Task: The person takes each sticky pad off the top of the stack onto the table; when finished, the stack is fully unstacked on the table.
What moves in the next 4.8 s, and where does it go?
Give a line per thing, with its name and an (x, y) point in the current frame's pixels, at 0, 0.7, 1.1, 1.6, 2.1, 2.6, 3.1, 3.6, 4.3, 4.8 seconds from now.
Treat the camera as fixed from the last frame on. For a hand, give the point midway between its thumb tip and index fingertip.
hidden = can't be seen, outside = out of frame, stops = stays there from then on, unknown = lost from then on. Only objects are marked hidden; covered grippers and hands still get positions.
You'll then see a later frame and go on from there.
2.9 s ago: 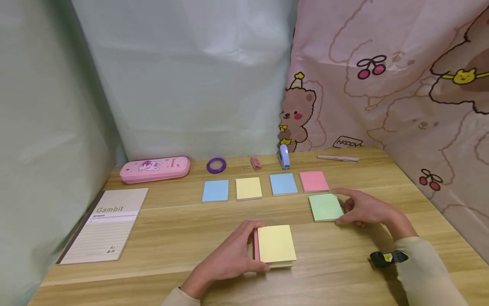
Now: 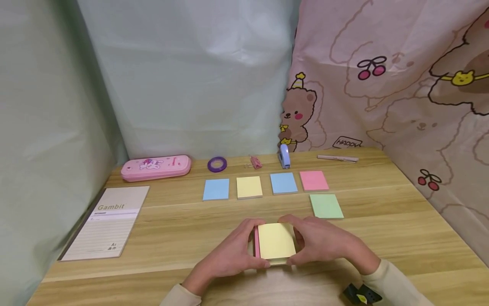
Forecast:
yellow sticky pad: (277, 241) (277, 241) (284, 237) (299, 203) (296, 207) (293, 209) stops
right hand: (275, 244) (276, 244) (283, 240) (299, 205) (293, 208) (290, 210) (289, 210) (288, 210) (283, 220) (274, 250)

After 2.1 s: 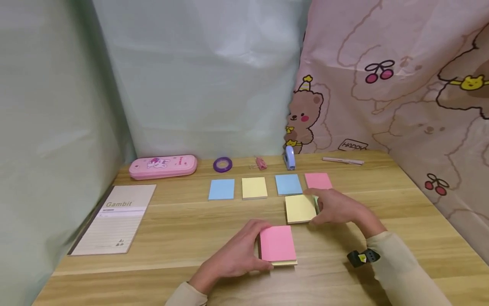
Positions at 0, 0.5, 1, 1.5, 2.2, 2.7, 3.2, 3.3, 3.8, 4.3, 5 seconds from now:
pink sticky pad: (278, 243) (278, 243) (278, 243) (278, 243) (278, 243) (278, 243) (280, 252) (280, 251) (278, 248) (272, 245) (254, 223)
left hand: (264, 246) (264, 248) (266, 252) (266, 251) (266, 251) (266, 251) (265, 249) (264, 249) (261, 247) (257, 247) (239, 228)
right hand: (298, 209) (295, 211) (294, 211) (293, 211) (288, 221) (279, 250) stops

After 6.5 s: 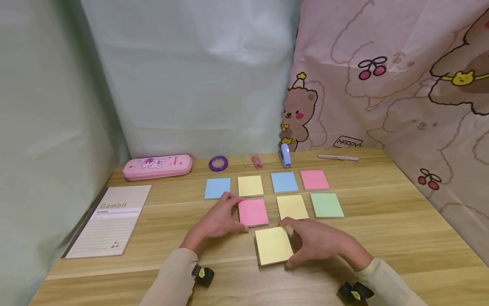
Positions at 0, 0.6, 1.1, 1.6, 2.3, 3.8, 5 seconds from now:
yellow sticky pad: (274, 245) (274, 245) (274, 245) (274, 245) (272, 243) (272, 241) (230, 219)
left hand: (238, 215) (238, 213) (250, 235) (262, 249) (259, 247) (253, 247) (212, 224)

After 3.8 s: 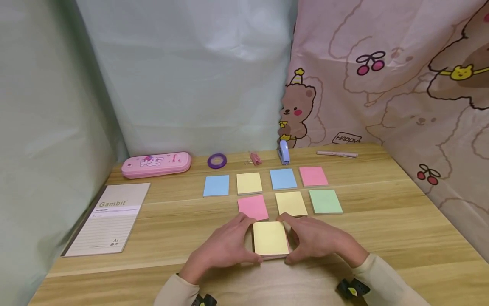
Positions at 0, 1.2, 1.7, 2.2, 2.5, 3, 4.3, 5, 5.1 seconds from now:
yellow sticky pad: (270, 238) (228, 216) (215, 212) stops
left hand: (252, 244) (211, 221) (198, 217) (199, 219) (198, 218) (197, 217) (251, 243) (254, 247) (254, 247)

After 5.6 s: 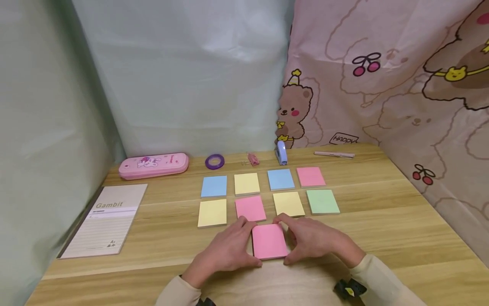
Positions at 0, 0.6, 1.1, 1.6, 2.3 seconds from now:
pink sticky pad: (269, 241) (268, 240) (266, 240) (252, 243) (214, 248)
left hand: (251, 246) (249, 246) (248, 246) (233, 246) (197, 254)

